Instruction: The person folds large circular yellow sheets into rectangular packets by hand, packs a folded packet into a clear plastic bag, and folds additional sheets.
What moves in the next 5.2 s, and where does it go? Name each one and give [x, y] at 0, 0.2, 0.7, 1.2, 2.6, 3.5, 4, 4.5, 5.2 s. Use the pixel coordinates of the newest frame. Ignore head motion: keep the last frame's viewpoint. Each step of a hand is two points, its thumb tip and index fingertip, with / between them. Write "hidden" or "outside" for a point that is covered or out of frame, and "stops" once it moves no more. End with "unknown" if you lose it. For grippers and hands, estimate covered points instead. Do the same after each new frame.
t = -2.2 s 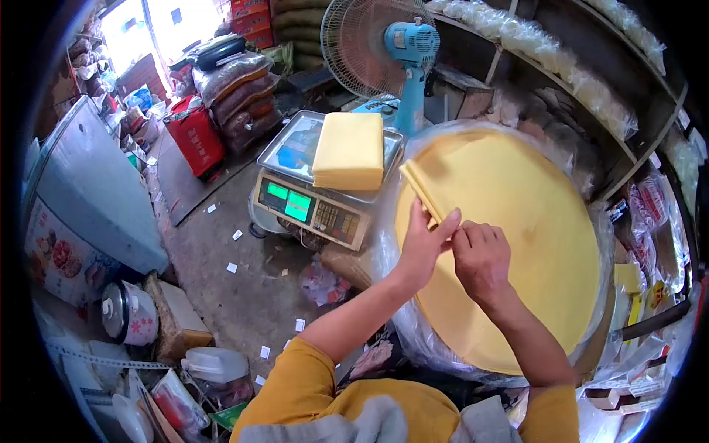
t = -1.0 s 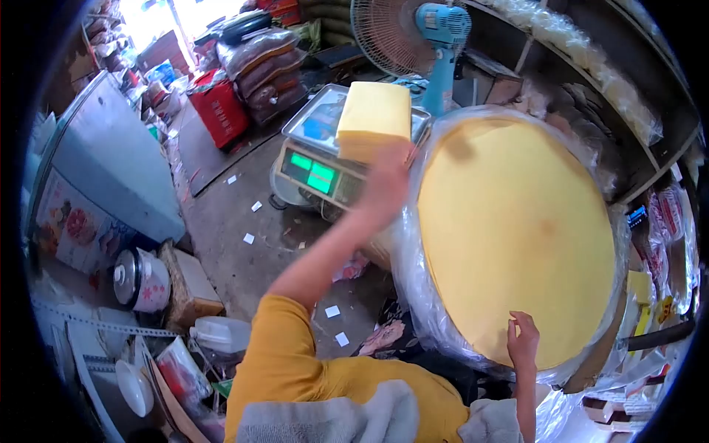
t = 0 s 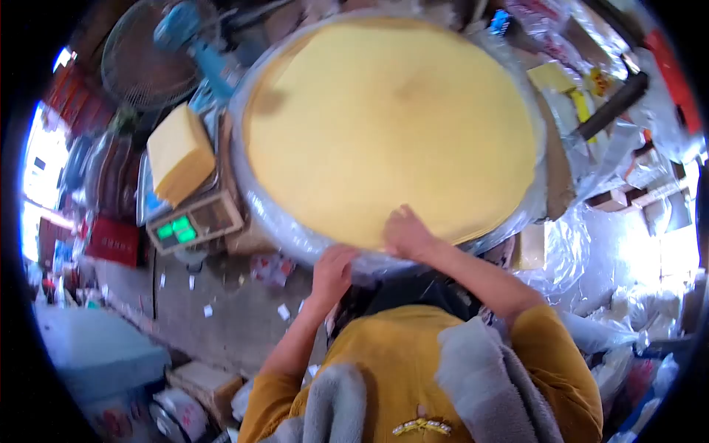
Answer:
large round yellow sheet: [390, 127] [394, 128] [396, 127] [391, 125] [392, 99] [413, 117] [404, 115] [405, 107] [405, 98]
left hand: [345, 263]/[356, 254] [354, 261]/[365, 255] [360, 263]/[370, 253] [354, 243]/[357, 229] [357, 173]/[344, 150] [324, 160]/[322, 158] [392, 195]/[400, 205] [389, 165]/[384, 141] [397, 155]/[394, 137]
right hand: [390, 248]/[392, 239] [390, 248]/[391, 237] [390, 239]/[391, 235] [389, 230]/[397, 222] [488, 151]/[479, 134] [520, 204]/[512, 195] [461, 213]/[453, 194] [468, 162]/[474, 163] [421, 167]/[421, 147]

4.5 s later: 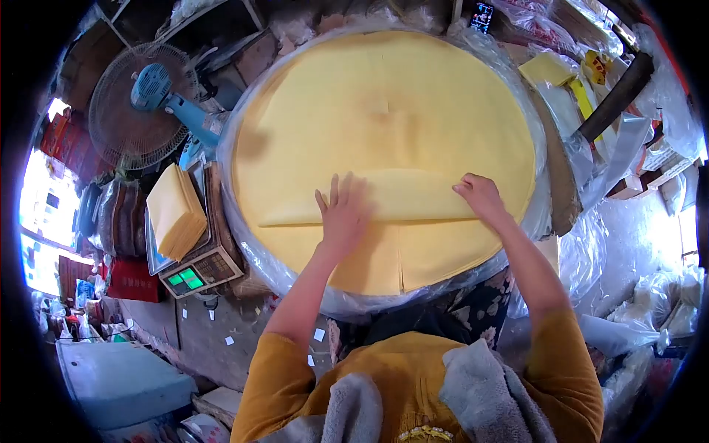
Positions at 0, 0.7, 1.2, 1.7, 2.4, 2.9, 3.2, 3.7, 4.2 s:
large round yellow sheet: [385, 135] [383, 125] [384, 127] [388, 124] [395, 121] [395, 121] [397, 120] [387, 134] [383, 146]
left hand: [370, 206]/[363, 181] [381, 191]/[376, 171] [285, 191]/[270, 179] [293, 177]/[286, 163] unknown
right hand: [457, 189]/[464, 188] [405, 203]/[403, 181] [399, 204]/[397, 182] [397, 201]/[400, 181] [429, 195]/[428, 174] [494, 181]/[492, 162] [499, 136]/[496, 118] [523, 134]/[522, 127] [524, 154]/[507, 137]

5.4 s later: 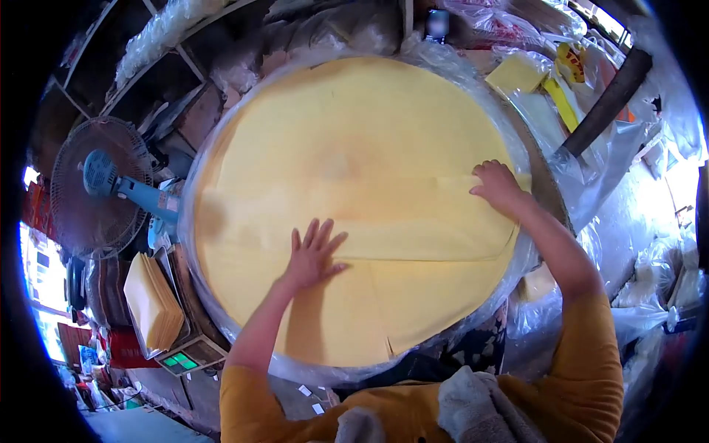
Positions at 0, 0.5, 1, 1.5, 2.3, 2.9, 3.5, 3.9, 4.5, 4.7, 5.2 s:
large round yellow sheet: [360, 224] [373, 246] [372, 238] [375, 241] [374, 221] [370, 210] [370, 210] [370, 210] [371, 196] [383, 238] [380, 250]
left hand: [345, 269]/[341, 234] [341, 302]/[352, 275] [353, 313]/[362, 299] [353, 301]/[345, 300] [356, 299]/[345, 293] [362, 294]/[340, 273] [385, 294]/[363, 268] [377, 261]/[368, 240] [328, 182]/[323, 182] [319, 192]/[319, 191] [388, 325]/[385, 297]
right hand: [474, 190]/[476, 177] [447, 271]/[443, 259] [439, 277]/[419, 271] [429, 287]/[438, 270] [416, 243]/[427, 239] [405, 245]/[413, 218] [404, 248]/[411, 220] [398, 229]/[402, 202] [395, 167]/[399, 161] [399, 171]/[396, 168] [420, 252]/[428, 227]

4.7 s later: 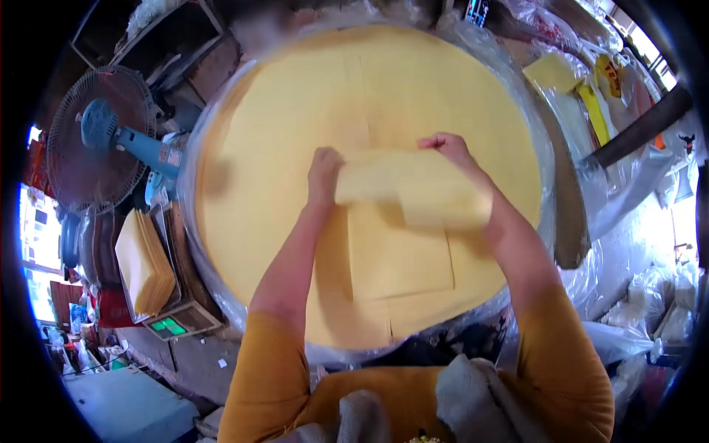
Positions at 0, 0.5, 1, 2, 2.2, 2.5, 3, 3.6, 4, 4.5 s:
large round yellow sheet: [399, 216] [396, 229] [396, 227] [400, 262] [395, 231] [398, 221] [393, 221] [397, 229] [400, 228] [391, 260]
left hand: [336, 158]/[336, 156] [394, 309]/[395, 280] [395, 257]/[386, 225] [347, 292]/[358, 278] [348, 261]/[346, 246] [353, 245]/[342, 227] [376, 230]/[357, 201] [393, 236]/[372, 205] [392, 225]/[373, 196] [365, 251]/[353, 236]
right hand: [424, 147]/[421, 144] [439, 237]/[450, 211] [424, 234]/[422, 205] [449, 275]/[440, 259] [444, 241]/[451, 246] [440, 226]/[448, 233] [438, 224]/[443, 227] [436, 242]/[443, 208] unknown

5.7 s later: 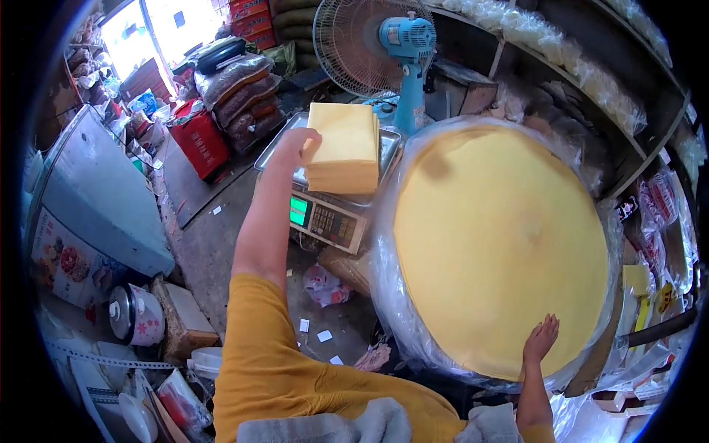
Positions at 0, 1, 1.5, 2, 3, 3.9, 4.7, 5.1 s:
left hand: [318, 136]/[317, 135] [374, 152]/[372, 148] [287, 95]/[275, 90] [310, 131]/[299, 125] [431, 342]/[447, 341] [451, 369]/[462, 370] [475, 344]/[483, 340] [475, 301]/[486, 287]
right hand: [540, 326]/[550, 316] [541, 327]/[550, 316] [541, 326]/[550, 316] [540, 328]/[549, 317] [486, 366]/[494, 356] [490, 364]/[491, 362] [498, 356]/[501, 345] [566, 343]/[565, 334]

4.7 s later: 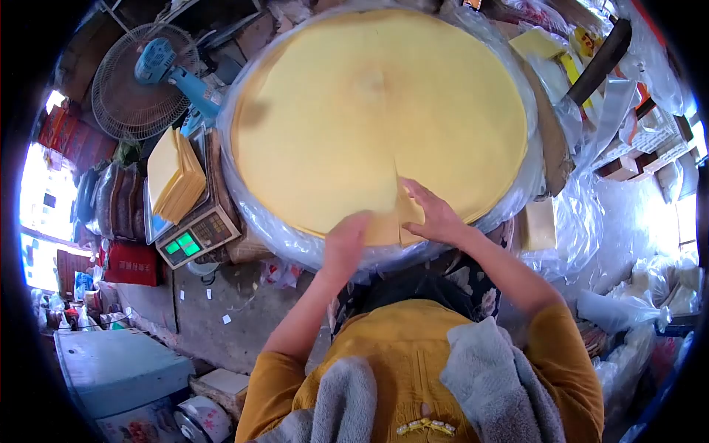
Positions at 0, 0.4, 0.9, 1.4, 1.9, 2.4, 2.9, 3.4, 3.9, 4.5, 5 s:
large round yellow sheet: [379, 116] [380, 120] [378, 119] [376, 116] [373, 105] [378, 107] [378, 107] [384, 133] [383, 127] [381, 134] [380, 139]
left hand: [367, 223]/[371, 215] [346, 185]/[345, 166] [351, 202]/[328, 185] [328, 220]/[322, 192] [348, 153]/[337, 135] [356, 157]/[341, 140] [277, 134]/[277, 125] [305, 96]/[303, 79] [275, 85]/[276, 79] [328, 139]/[342, 116] [342, 135]/[343, 129]
right hand: [411, 215]/[404, 202] [496, 147]/[486, 140] [436, 218]/[424, 200] [456, 190]/[452, 185] [472, 153]/[480, 155] [407, 161]/[396, 145] [485, 123]/[483, 108] [475, 95]/[475, 85] [504, 92]/[493, 79] [473, 131]/[459, 117] [357, 137]/[357, 136]

